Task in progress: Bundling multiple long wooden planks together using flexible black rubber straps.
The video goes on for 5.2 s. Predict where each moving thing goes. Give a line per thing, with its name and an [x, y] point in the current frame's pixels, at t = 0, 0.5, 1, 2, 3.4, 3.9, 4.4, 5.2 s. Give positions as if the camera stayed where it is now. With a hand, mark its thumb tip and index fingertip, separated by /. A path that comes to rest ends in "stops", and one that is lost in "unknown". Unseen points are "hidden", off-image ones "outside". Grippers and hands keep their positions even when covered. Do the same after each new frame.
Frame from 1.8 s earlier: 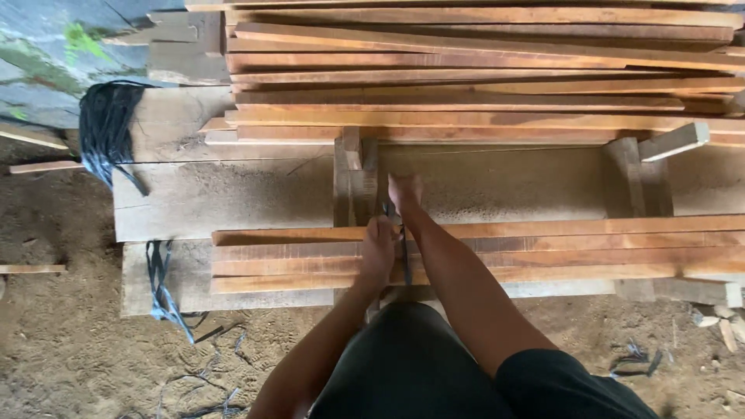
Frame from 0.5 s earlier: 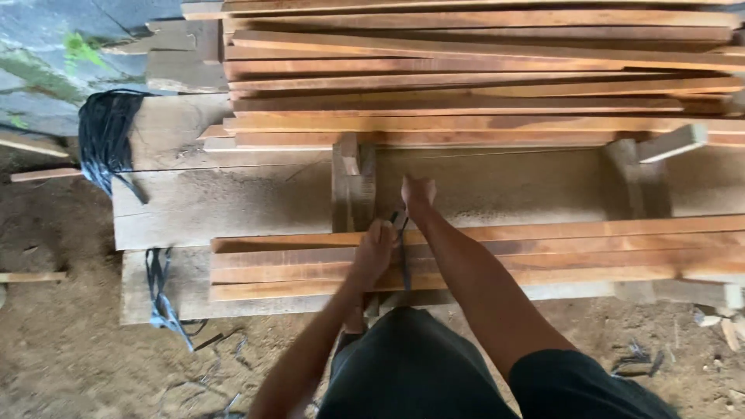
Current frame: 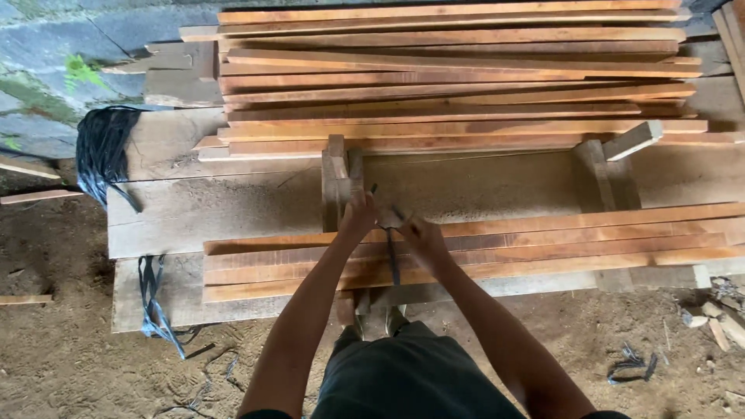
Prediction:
black rubber strap: [390, 239] [379, 232] [379, 220] [383, 230] [383, 225] [386, 227] [384, 232] [383, 235]
left hand: [369, 203]/[364, 198] [365, 204]/[364, 198] [380, 203]/[380, 212] [383, 218]/[380, 208] [385, 220]/[381, 217] [385, 217]/[383, 217] [384, 219]/[374, 220] [382, 234]/[380, 225]
right hand: [399, 226]/[408, 239] [382, 238]/[384, 232] [385, 236]/[382, 226] [380, 188]/[377, 193] [385, 224]/[386, 209] [386, 221]/[385, 212] [385, 225]/[383, 216] [382, 229]/[380, 221]

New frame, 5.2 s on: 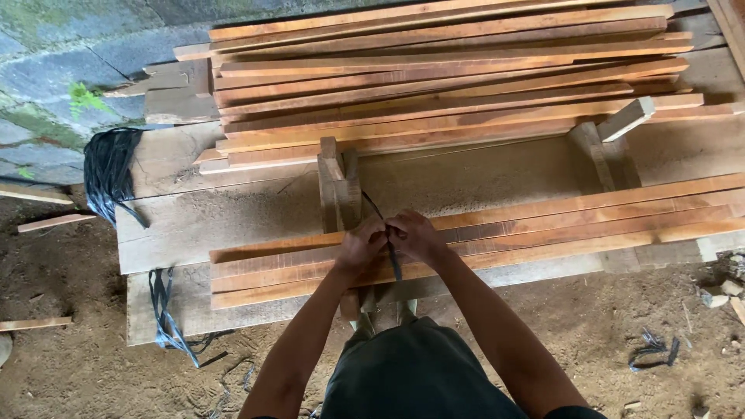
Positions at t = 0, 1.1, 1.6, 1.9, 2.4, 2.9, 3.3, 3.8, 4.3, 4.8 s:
left hand: [388, 236]/[385, 227] [382, 227]/[373, 227] [381, 224]/[382, 221] [388, 228]/[383, 223] [383, 222]/[379, 223] [386, 226]/[374, 239] [376, 223]/[365, 222] [376, 227]/[371, 224] [369, 227]/[362, 228] [326, 231]/[313, 236]
right hand: [387, 232]/[385, 223] [383, 227]/[394, 227] [386, 223]/[391, 220] [388, 222]/[390, 224] [387, 221]/[393, 220] [388, 216]/[391, 211] [384, 205]/[391, 203] [381, 199]/[378, 196] [385, 199]/[387, 198] [403, 206]/[427, 222]

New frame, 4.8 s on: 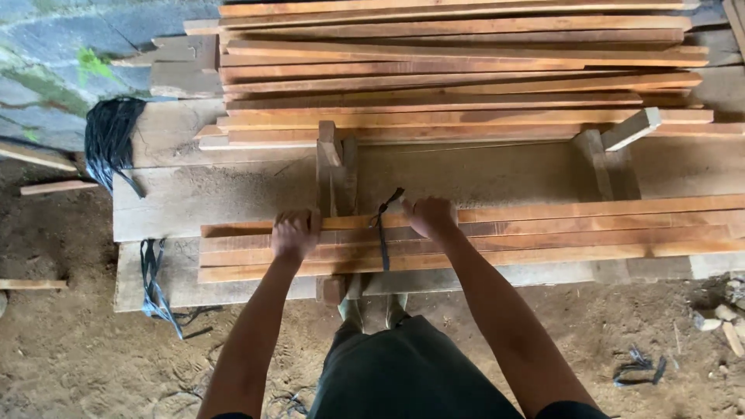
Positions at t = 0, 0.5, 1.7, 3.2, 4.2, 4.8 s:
bundle of long wooden planks: [481, 235] [489, 235] [463, 246] [483, 240] [494, 242] [494, 242]
black rubber strap: hidden hidden hidden [135, 275] [348, 309] [451, 381]
left hand: [322, 221]/[309, 224] [299, 224]/[295, 221] [256, 254]/[257, 230] [139, 258]/[144, 256] [369, 333]/[364, 329] [428, 367]/[440, 360]
right hand: [401, 203]/[424, 222] [415, 203]/[425, 223] [365, 222]/[409, 203] [356, 242]/[399, 207] [344, 313]/[339, 316] [475, 402]/[467, 401]

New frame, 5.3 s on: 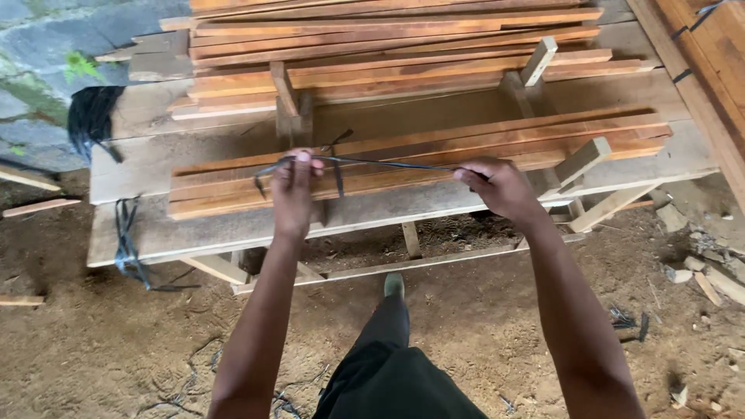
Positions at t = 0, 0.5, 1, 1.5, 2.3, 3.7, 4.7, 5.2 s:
black rubber strap: [390, 164] [409, 104] [420, 87] [420, 71] [487, 100] [473, 111] [487, 80] [487, 176]
left hand: [303, 153]/[313, 151] [295, 105]/[300, 105] [379, 71]/[383, 70] [439, 68]/[444, 76] [426, 131]/[415, 148] [478, 187]/[486, 179] [482, 190]/[483, 184] [489, 192]/[495, 185]
right hand: [459, 177]/[455, 176] [514, 114]/[511, 110] [483, 75]/[482, 60] [479, 78]/[473, 81] [491, 114]/[493, 120] [493, 120]/[488, 121] [491, 119]/[494, 127] [508, 133]/[509, 133]

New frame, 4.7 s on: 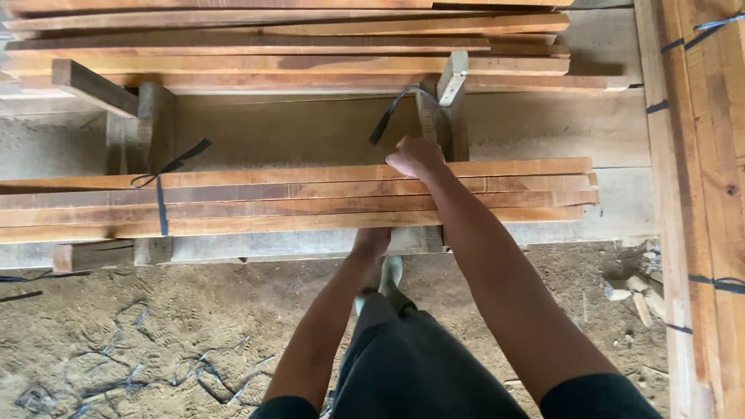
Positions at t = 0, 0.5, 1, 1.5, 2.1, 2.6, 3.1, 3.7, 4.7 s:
black rubber strap: [407, 99] [379, 229] [405, 228] [416, 242] [405, 188] [401, 168] [401, 176] [404, 189] [399, 171]
left hand: [384, 234]/[389, 225] [382, 245]/[390, 238] [384, 262]/[397, 247] [388, 276]/[397, 272] [404, 171]/[414, 166] [403, 164]/[404, 165] [404, 156]/[382, 176] [414, 162]/[402, 173] [390, 133]/[401, 143]
right hand: [393, 161]/[404, 166] [410, 183]/[414, 180] [415, 254]/[405, 231] [440, 233]/[423, 231] [417, 152]/[421, 150] [418, 150]/[415, 141] [410, 156]/[414, 165] [422, 164]/[421, 168] [415, 146]/[407, 136]

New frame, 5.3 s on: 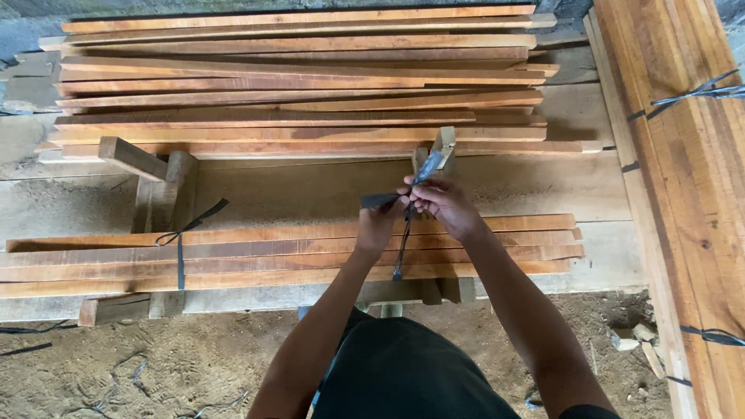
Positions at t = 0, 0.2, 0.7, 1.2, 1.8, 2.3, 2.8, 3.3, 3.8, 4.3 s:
black rubber strap: [406, 221] [405, 218] [404, 217] [407, 216] [404, 220] [400, 223] [403, 222] [398, 223] [398, 233] [392, 235]
left hand: [412, 190]/[408, 196] [399, 194]/[399, 194] [404, 201]/[395, 223] [401, 196]/[405, 204] [385, 207]/[384, 213] [389, 206]/[392, 207] [391, 213]/[397, 215] [394, 196]/[402, 210] [387, 213]/[388, 235] [385, 237]/[393, 249]
right hand: [413, 188]/[408, 181] [406, 202]/[404, 188] [423, 174]/[419, 185] [407, 198]/[406, 193] [419, 182]/[419, 187] [402, 208]/[403, 203] [404, 194]/[408, 198] [395, 171]/[395, 181] [402, 166]/[405, 173] [375, 179]/[384, 194]

